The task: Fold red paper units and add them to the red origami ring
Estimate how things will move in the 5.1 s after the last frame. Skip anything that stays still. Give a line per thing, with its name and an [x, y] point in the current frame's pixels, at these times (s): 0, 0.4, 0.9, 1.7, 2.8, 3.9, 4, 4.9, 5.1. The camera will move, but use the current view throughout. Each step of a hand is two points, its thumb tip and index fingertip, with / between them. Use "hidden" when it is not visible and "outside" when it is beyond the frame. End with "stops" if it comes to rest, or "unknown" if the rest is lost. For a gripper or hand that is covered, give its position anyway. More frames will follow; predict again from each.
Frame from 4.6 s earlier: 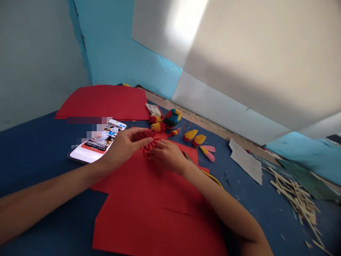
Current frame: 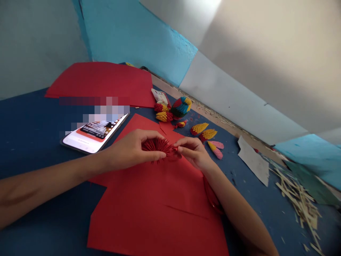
red origami ring: [157, 148] [157, 148] [157, 148] [156, 149] [152, 133] [154, 142] [154, 142] [153, 148] [152, 146]
small folded red paper unit: [174, 148] [173, 148] [171, 149] [168, 150] [163, 139] [171, 141] [170, 141] [166, 147] [165, 146]
left hand: [167, 154]/[168, 150] [168, 155]/[168, 151] [168, 157]/[167, 151] [166, 157]/[166, 152] [162, 134]/[159, 128] [163, 147]/[166, 140] [163, 146]/[166, 141] [162, 155]/[164, 151] [163, 152]/[163, 148]
right hand: [177, 149]/[174, 146] [176, 148]/[171, 145] [173, 150]/[171, 147] [166, 152]/[172, 149] [166, 146]/[160, 141] [173, 144]/[175, 139] [173, 143]/[175, 138] [167, 150]/[169, 146] [166, 149]/[171, 143]

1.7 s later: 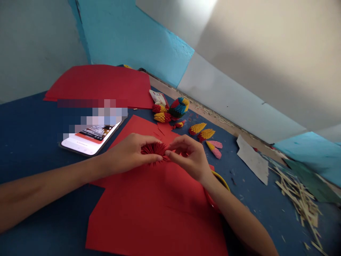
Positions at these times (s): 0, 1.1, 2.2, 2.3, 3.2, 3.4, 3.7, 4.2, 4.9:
red origami ring: [154, 150] [149, 134] [152, 143] [152, 143] [150, 149] [150, 147] [151, 148] [145, 130] [151, 134]
small folded red paper unit: [166, 151] [161, 140] [168, 142] [168, 141] [163, 148] [163, 147] [163, 148] [164, 134] [166, 138]
left hand: [164, 158]/[164, 153] [160, 135]/[156, 129] [160, 148]/[164, 141] [160, 147]/[164, 142] [159, 155]/[162, 152] [161, 153]/[161, 149] [162, 153]/[162, 147] [157, 128]/[153, 121] [159, 137]/[157, 128]
right hand: [163, 153]/[169, 149] [164, 147]/[158, 142] [171, 145]/[173, 139] [171, 144]/[172, 139] [165, 151]/[167, 146] [163, 149]/[168, 143] [163, 150]/[168, 142] [165, 135]/[164, 133] [167, 141]/[167, 137]

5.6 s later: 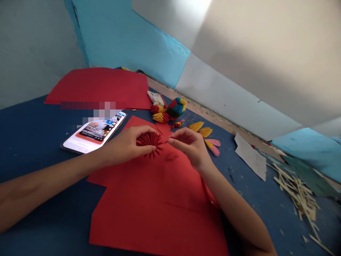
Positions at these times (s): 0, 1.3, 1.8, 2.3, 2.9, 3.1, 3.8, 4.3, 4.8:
small folded red paper unit: [166, 141] [166, 151] stops
small red paper piece: [171, 156] [170, 159] [169, 170] [178, 163] [174, 169] [171, 170] [171, 172] [168, 173] [165, 172]
left hand: [157, 146]/[160, 139] [162, 159]/[162, 155] [164, 165]/[157, 174] [163, 165]/[171, 162] [166, 172]/[169, 172] [167, 176]/[171, 171] [167, 174]/[173, 170] [165, 168]/[167, 168] [162, 157]/[166, 154]
right hand: [167, 139]/[172, 138] [175, 161]/[172, 160] [173, 172]/[171, 172] [184, 160]/[181, 161] [178, 169]/[185, 160] [177, 171]/[180, 166] [177, 173]/[177, 170] [180, 161]/[179, 159] [166, 156]/[166, 151]

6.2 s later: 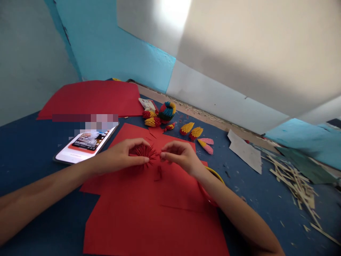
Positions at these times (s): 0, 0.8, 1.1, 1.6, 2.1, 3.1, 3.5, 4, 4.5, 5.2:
red origami ring: [144, 154] [141, 144] [140, 142] [144, 149] [144, 151] [144, 152] [143, 152] [143, 152] [144, 156] [143, 157]
small folded red paper unit: [159, 154] [156, 149] [155, 147] [157, 151] [157, 151] [159, 150] [166, 146] [163, 147] [160, 154] [158, 157]
left hand: [151, 158]/[153, 153] [148, 145]/[149, 139] [147, 144]/[148, 139] [151, 154]/[153, 147] [153, 155]/[155, 149] [152, 155]/[156, 150] [149, 154]/[155, 148] [150, 155]/[155, 148] [150, 159]/[156, 154] [150, 161]/[157, 157]
right hand: [160, 155]/[162, 152] [149, 161]/[147, 164] [158, 155]/[153, 152] [158, 154]/[157, 151] [157, 151]/[158, 150] [160, 150]/[161, 149] [167, 149]/[165, 147] [164, 148]/[160, 147] [162, 155]/[160, 154] [159, 158]/[157, 157]

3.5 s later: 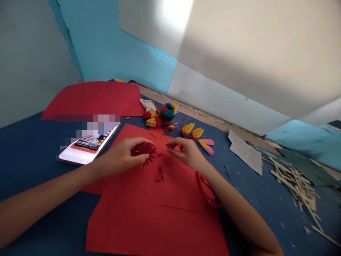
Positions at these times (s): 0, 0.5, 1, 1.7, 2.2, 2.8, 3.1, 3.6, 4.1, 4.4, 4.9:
small folded red paper unit: [167, 146] [164, 148] [161, 154] [158, 157] [156, 155] hidden hidden hidden hidden hidden hidden
left hand: [150, 155]/[156, 149] [151, 155]/[156, 148] [151, 159]/[157, 154] [152, 162]/[158, 157] [151, 159]/[155, 153] [153, 158]/[157, 152] [154, 157]/[157, 149] [154, 156]/[158, 148] stops
right hand: [168, 149]/[166, 147] [165, 148]/[161, 148] [163, 155]/[161, 154] [160, 158]/[158, 158] [157, 155]/[160, 155] [163, 154]/[163, 149] [174, 162]/[172, 161] [171, 157]/[166, 155] [169, 152]/[165, 155] [168, 152]/[165, 155] [168, 149]/[167, 145]

